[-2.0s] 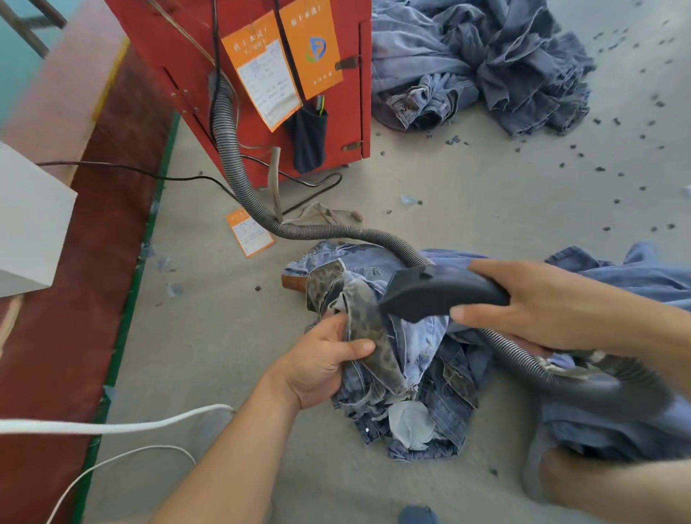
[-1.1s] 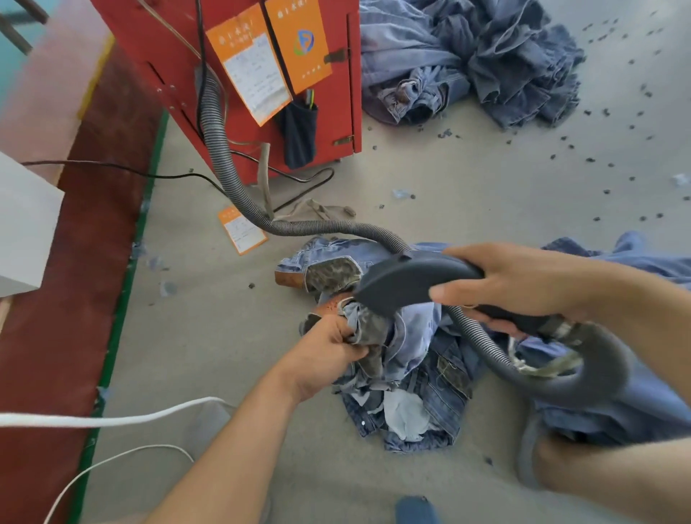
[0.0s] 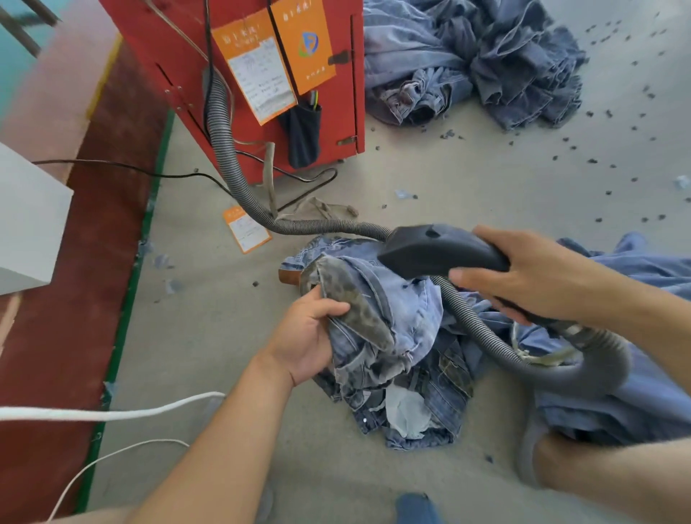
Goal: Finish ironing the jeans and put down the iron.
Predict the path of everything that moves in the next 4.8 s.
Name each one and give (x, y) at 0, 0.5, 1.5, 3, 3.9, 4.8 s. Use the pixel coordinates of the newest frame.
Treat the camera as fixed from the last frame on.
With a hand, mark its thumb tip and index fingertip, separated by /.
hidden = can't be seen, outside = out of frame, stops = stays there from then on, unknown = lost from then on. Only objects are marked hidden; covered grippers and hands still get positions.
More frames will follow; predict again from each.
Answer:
black handheld iron-like tool with hose: (445, 251) (432, 269) (450, 266) (442, 234) (421, 242) (440, 239)
blue jeans with camouflage pocket flaps: (383, 319) (371, 316) (365, 306) (372, 299) (379, 307) (361, 291)
left hand: (353, 312)/(365, 283) (336, 287)/(349, 274) (303, 270)/(336, 275) (360, 290)/(375, 283) (365, 300)/(387, 286) (305, 264)/(304, 250)
right hand: (450, 275)/(467, 274) (435, 292)/(448, 285) (453, 288)/(469, 282) (434, 251)/(451, 259) (423, 263)/(443, 262) (440, 263)/(466, 261)

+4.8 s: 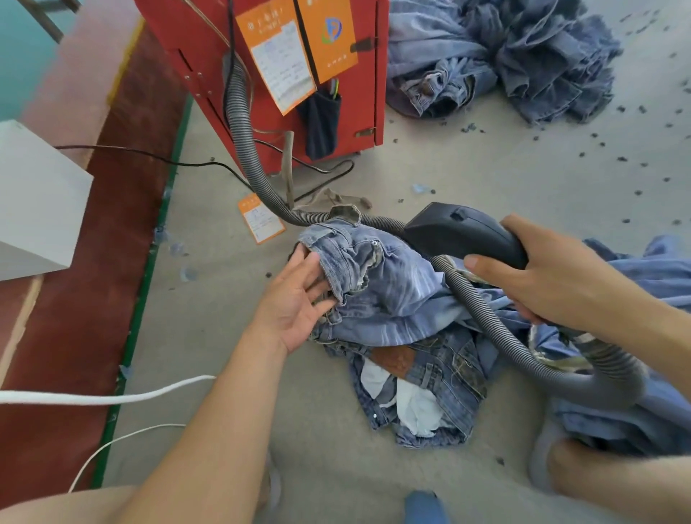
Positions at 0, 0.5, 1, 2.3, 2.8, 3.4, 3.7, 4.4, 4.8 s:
black handheld iron-like tool with hose: (466, 236) (411, 266) (430, 232) (432, 234) (443, 232) (452, 212) (418, 258) (480, 242) (489, 222)
blue jeans with camouflage pocket flaps: (378, 286) (395, 312) (391, 296) (390, 289) (379, 295) (399, 309) (405, 325) (396, 324) (396, 323)
left hand: (322, 257)/(321, 243) (366, 311)/(383, 281) (364, 305)/(388, 295) (309, 226)/(362, 229) (347, 280)/(342, 250) (371, 308)/(379, 249) (385, 323)/(400, 255) (357, 320)/(408, 262) (351, 313)/(398, 264)
right hand: (466, 261)/(493, 259) (417, 288)/(434, 280) (430, 256)/(456, 257) (437, 266)/(467, 265) (452, 272)/(473, 257) (458, 249)/(488, 250) (426, 293)/(437, 274) (489, 280)/(498, 251) (498, 256)/(509, 234)

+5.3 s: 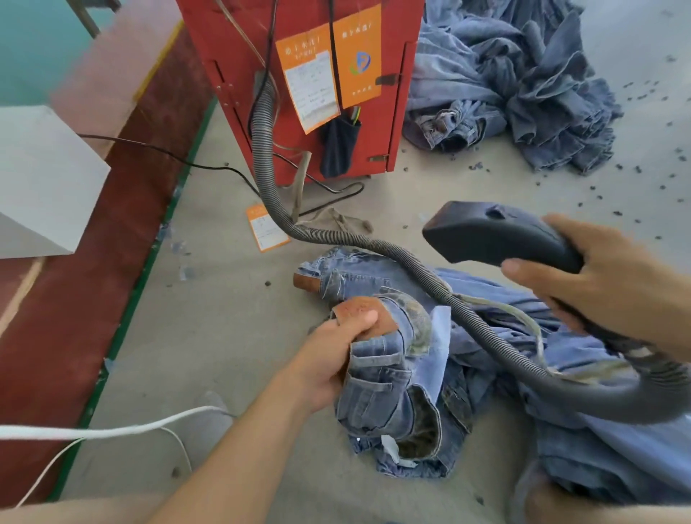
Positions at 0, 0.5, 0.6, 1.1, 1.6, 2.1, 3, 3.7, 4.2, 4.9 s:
black handheld iron-like tool with hose: (502, 236) (453, 317) (442, 285) (435, 284) (455, 280) (449, 260) (528, 247) (449, 296) (452, 326) (432, 304)
blue jeans with camouflage pocket flaps: (394, 367) (402, 384) (404, 384) (419, 381) (409, 346) (390, 353) (390, 337) (389, 360) stops
left hand: (379, 309)/(394, 323) (388, 365)/(399, 327) (390, 375)/(403, 340) (417, 365)/(429, 359) (403, 361)/(409, 354) (424, 352)/(443, 374) (361, 360)/(378, 337) (365, 385)/(399, 369) (392, 379)/(404, 371) (385, 384)/(406, 362)
right hand: (507, 269)/(526, 262) (461, 338)/(472, 325) (447, 312)/(465, 307) (441, 310)/(453, 306) (456, 303)/(473, 301) (451, 287)/(468, 287) (532, 290)/(539, 275) (455, 315)/(460, 307) (452, 341)/(461, 338) (433, 319)/(454, 320)

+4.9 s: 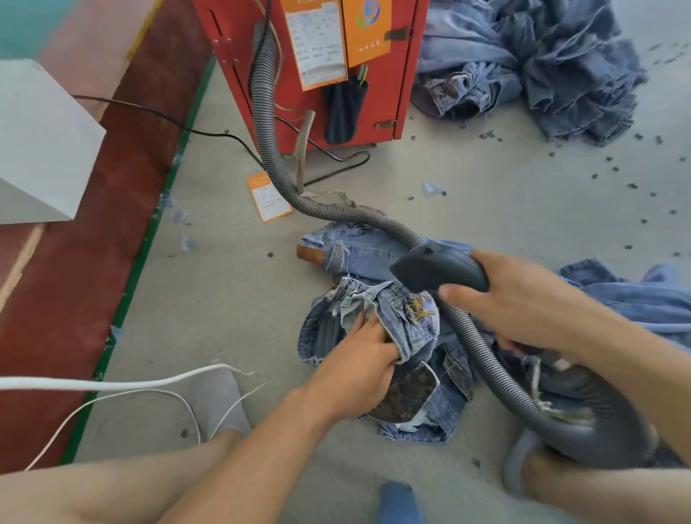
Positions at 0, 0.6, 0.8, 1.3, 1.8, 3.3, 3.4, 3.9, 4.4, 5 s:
black handheld iron-like tool with hose: (441, 270) (481, 261) (458, 281) (487, 229) (512, 247) (401, 287) (437, 242) (478, 251) (419, 293) (431, 246)
blue jeans with camouflage pocket flaps: (397, 330) (384, 318) (382, 325) (380, 338) (370, 330) (368, 334) (371, 330) (384, 343) (391, 352) (401, 330)
left hand: (390, 351)/(411, 330) (361, 292)/(379, 296) (355, 302)/(374, 302) (345, 321)/(367, 317) (306, 307)/(321, 302) (297, 289)/(328, 298) (303, 294)/(328, 298) (347, 317)/(369, 315) (381, 359)/(397, 317) (408, 338)/(419, 326)
right hand: (441, 285)/(462, 287) (483, 278)/(496, 281) (459, 302)/(479, 301) (484, 243)/(497, 252) (522, 268)/(550, 254) (413, 307)/(410, 284) (444, 270)/(450, 242) (492, 270)/(492, 246) (425, 315)/(437, 297) (431, 270)/(450, 266)

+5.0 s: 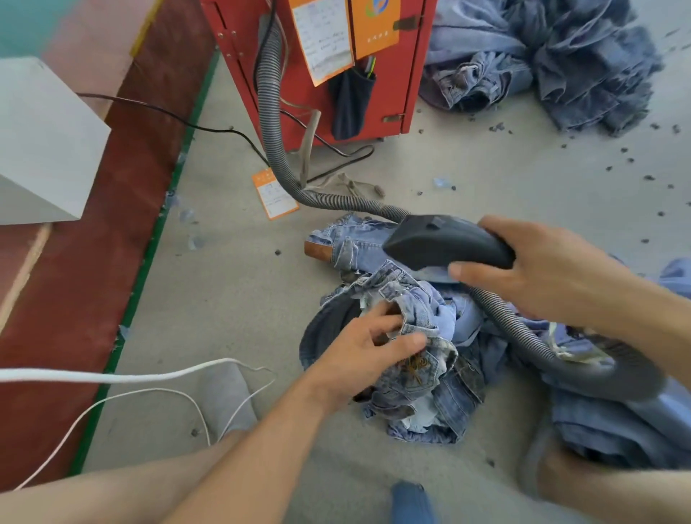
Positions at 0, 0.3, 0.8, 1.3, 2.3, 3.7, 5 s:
black handheld iron-like tool with hose: (448, 243) (457, 268) (476, 250) (466, 268) (478, 239) (449, 297) (460, 297)
blue jeans with camouflage pocket flaps: (416, 330) (418, 337) (412, 323) (413, 335) (406, 333) (388, 337) (407, 351)
left hand: (423, 338)/(434, 325) (408, 319)/(414, 302) (371, 305)/(387, 261) (402, 295)/(403, 281) (391, 304)/(383, 303) (353, 284)/(384, 289) (401, 306)/(410, 299)
right hand: (449, 268)/(468, 263) (464, 292)/(473, 281) (475, 279)/(495, 276) (465, 291)/(484, 293) (472, 258)/(485, 270) (453, 318)/(472, 316) (470, 320)/(485, 312)

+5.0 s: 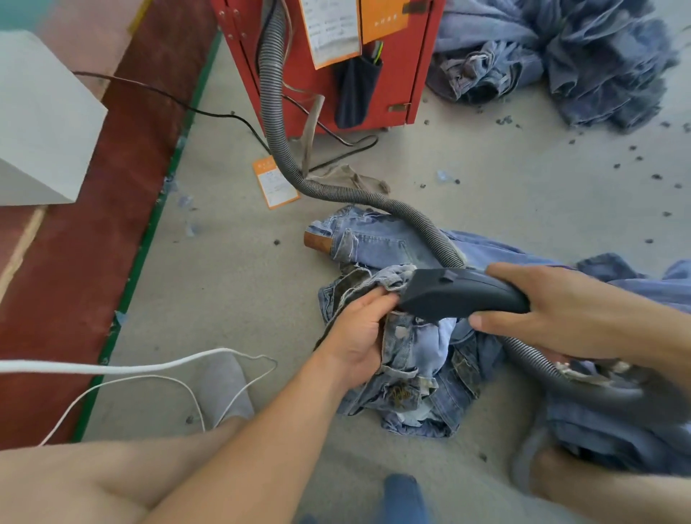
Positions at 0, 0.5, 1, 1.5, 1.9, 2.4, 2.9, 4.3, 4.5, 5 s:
black handheld iron-like tool with hose: (462, 294) (508, 250) (503, 260) (496, 266) (480, 231) (477, 274) (453, 278) (489, 252) (489, 277) (465, 249)
blue jeans with camouflage pocket flaps: (405, 346) (410, 331) (414, 326) (416, 316) (422, 319) (420, 323) (415, 326) (408, 333) (408, 331) (415, 331)
left hand: (400, 300)/(410, 294) (398, 313)/(408, 288) (392, 309)/(406, 274) (394, 297)/(397, 261) (411, 309)/(422, 265) (404, 304)/(413, 258) (395, 304)/(404, 259) (396, 271)/(409, 288) (391, 298)/(406, 293) (400, 320)/(414, 293)
right hand: (471, 318)/(486, 310) (510, 273)/(524, 267) (508, 283)/(515, 274) (501, 288)/(515, 284) (481, 260)/(506, 257) (481, 298)/(496, 285) (459, 303)/(479, 293) (487, 269)/(496, 270) (499, 295)/(508, 286) (471, 279)/(483, 262)

